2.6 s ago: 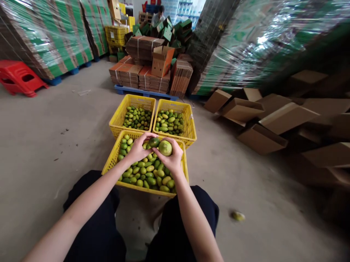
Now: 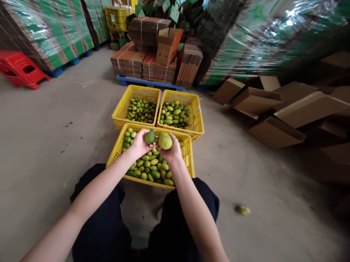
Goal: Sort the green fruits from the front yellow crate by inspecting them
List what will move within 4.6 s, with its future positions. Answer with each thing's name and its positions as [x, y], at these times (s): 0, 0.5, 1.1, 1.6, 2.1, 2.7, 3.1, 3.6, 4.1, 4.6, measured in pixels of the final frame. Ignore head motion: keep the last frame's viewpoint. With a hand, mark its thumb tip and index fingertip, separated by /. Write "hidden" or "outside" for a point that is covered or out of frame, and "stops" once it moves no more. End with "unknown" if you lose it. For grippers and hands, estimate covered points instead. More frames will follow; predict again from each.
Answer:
small dark green mango: [149, 137] [142, 133] [155, 135] [163, 136] [176, 130] [173, 133] [169, 134] [167, 133] [167, 138] [167, 142]
large pale green mango: [165, 141] [160, 138] [156, 141] [153, 143] [154, 132] [151, 130] [152, 132] [151, 131] [151, 135] [147, 134]
left hand: [151, 130]/[155, 131] [142, 124]/[147, 126] [147, 128]/[156, 130] [152, 132]/[159, 132] [149, 121]/[156, 123] [160, 141]/[152, 123] [159, 144]/[158, 126] [158, 142]/[155, 124] [149, 126]/[156, 133] [144, 122]/[155, 123]
right hand: [168, 131]/[163, 134] [166, 132]/[165, 129] [149, 135]/[152, 132] [162, 133]/[162, 133] [169, 128]/[175, 126] [166, 134]/[172, 125] [163, 138]/[167, 128] [162, 136]/[169, 128] [167, 130]/[162, 133] [169, 129]/[164, 135]

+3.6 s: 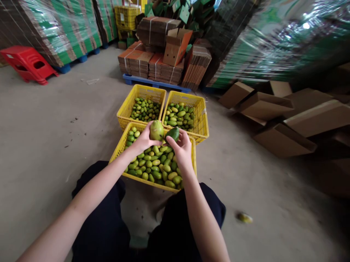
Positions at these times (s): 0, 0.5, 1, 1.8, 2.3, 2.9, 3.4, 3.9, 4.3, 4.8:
small dark green mango: [173, 135] [172, 139] [173, 143] [161, 138] [155, 135] [149, 136] [151, 136] [154, 139] [152, 137] [151, 136]
large pale green mango: [156, 131] [155, 135] [152, 134] [156, 138] [175, 139] [176, 138] [179, 137] [173, 141] [171, 141] [175, 141]
left hand: [163, 142]/[161, 124] [154, 126]/[161, 133] [149, 122]/[161, 124] [152, 131]/[159, 128] [151, 127]/[158, 127] [145, 129]/[153, 129] [152, 128]/[155, 129] [152, 128]/[160, 130] [153, 128]/[157, 129] [153, 127]/[156, 130]
right hand: [168, 137]/[174, 129] [173, 131]/[168, 134] [175, 130]/[169, 136] [147, 143]/[160, 128] [170, 137]/[174, 132] [182, 133]/[175, 132] [188, 131]/[181, 131] [181, 130]/[169, 134] [176, 131]/[169, 133] [181, 131]/[173, 131]

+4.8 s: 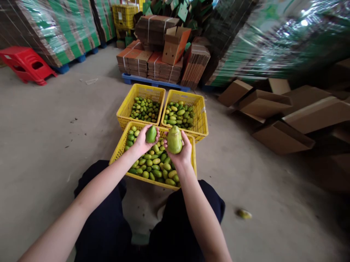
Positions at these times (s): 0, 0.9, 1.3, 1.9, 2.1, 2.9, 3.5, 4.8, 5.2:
small dark green mango: [151, 135] [150, 136] [154, 137] [158, 134] [145, 103] hidden hidden hidden hidden
large pale green mango: [174, 140] [173, 139] [174, 139] [186, 145] [185, 146] [182, 114] [176, 107] stops
small yellow-green mango: hidden hidden hidden hidden hidden hidden hidden [146, 148] [149, 139]
left hand: [152, 126]/[156, 129] [151, 124]/[155, 131] [155, 132]/[159, 134] [155, 130]/[158, 132] [136, 123]/[141, 121] [145, 151]/[145, 149] [145, 145]/[153, 145] [145, 153]/[145, 147] [153, 146]/[153, 139]
right hand: [180, 130]/[172, 130] [177, 130]/[169, 129] [178, 135]/[172, 129] [191, 142]/[186, 138] [190, 143]/[187, 140] [189, 121]/[182, 121] [165, 147]/[162, 141] [174, 168]/[171, 163] [169, 156]/[167, 146]

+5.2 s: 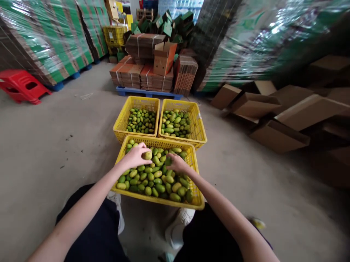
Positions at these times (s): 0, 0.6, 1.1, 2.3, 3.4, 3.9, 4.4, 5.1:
small yellow-green mango: [148, 155] [159, 155] [156, 153] [155, 153] [146, 152] [150, 156] [150, 156] [150, 152]
left hand: [152, 163]/[152, 154] [159, 159]/[156, 149] [159, 160]/[157, 148] [160, 162]/[155, 149] [146, 142]/[151, 147] [154, 143]/[154, 151] [155, 145]/[153, 150] [154, 143]/[155, 151]
right hand: [170, 169]/[167, 159] [170, 161]/[177, 141] [164, 161]/[163, 151] [162, 159]/[167, 148] [170, 151]/[167, 155] [165, 155]/[167, 157] [168, 154]/[171, 158] [167, 151]/[169, 156]

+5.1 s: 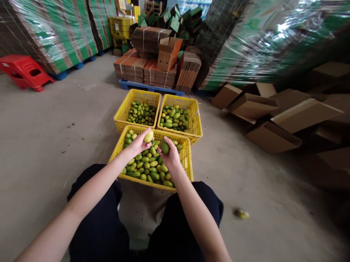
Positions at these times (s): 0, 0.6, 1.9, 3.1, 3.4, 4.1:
small yellow-green mango: [148, 137] [147, 136] [151, 134] [155, 133] [155, 137] [151, 136]
medium green mango: [164, 147] [162, 144] [160, 141] [165, 137] [164, 142] [168, 145]
left hand: [152, 128]/[152, 136] [145, 132]/[150, 133] [148, 126]/[156, 140] [157, 138]/[157, 128] [156, 135]/[157, 129] [153, 129]/[155, 134]
right hand: [163, 136]/[165, 141] [165, 138]/[163, 137] [161, 136]/[159, 139] [161, 141]/[164, 133] [161, 138]/[163, 137] [173, 133]/[167, 137]

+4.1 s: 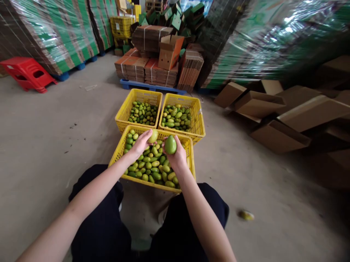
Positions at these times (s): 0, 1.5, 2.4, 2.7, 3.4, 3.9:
small yellow-green mango: [153, 136] [151, 139] [153, 141] [151, 143] [154, 140] [148, 135]
left hand: [154, 128]/[157, 134] [148, 131]/[157, 134] [154, 129]/[161, 135] [154, 133]/[159, 138] [153, 135]/[160, 136] [148, 126]/[150, 126]
right hand: [175, 133]/[168, 137] [169, 134]/[165, 141] [168, 138]/[167, 140] [166, 139]/[165, 138] [175, 141]/[172, 137] [172, 131]/[172, 130]

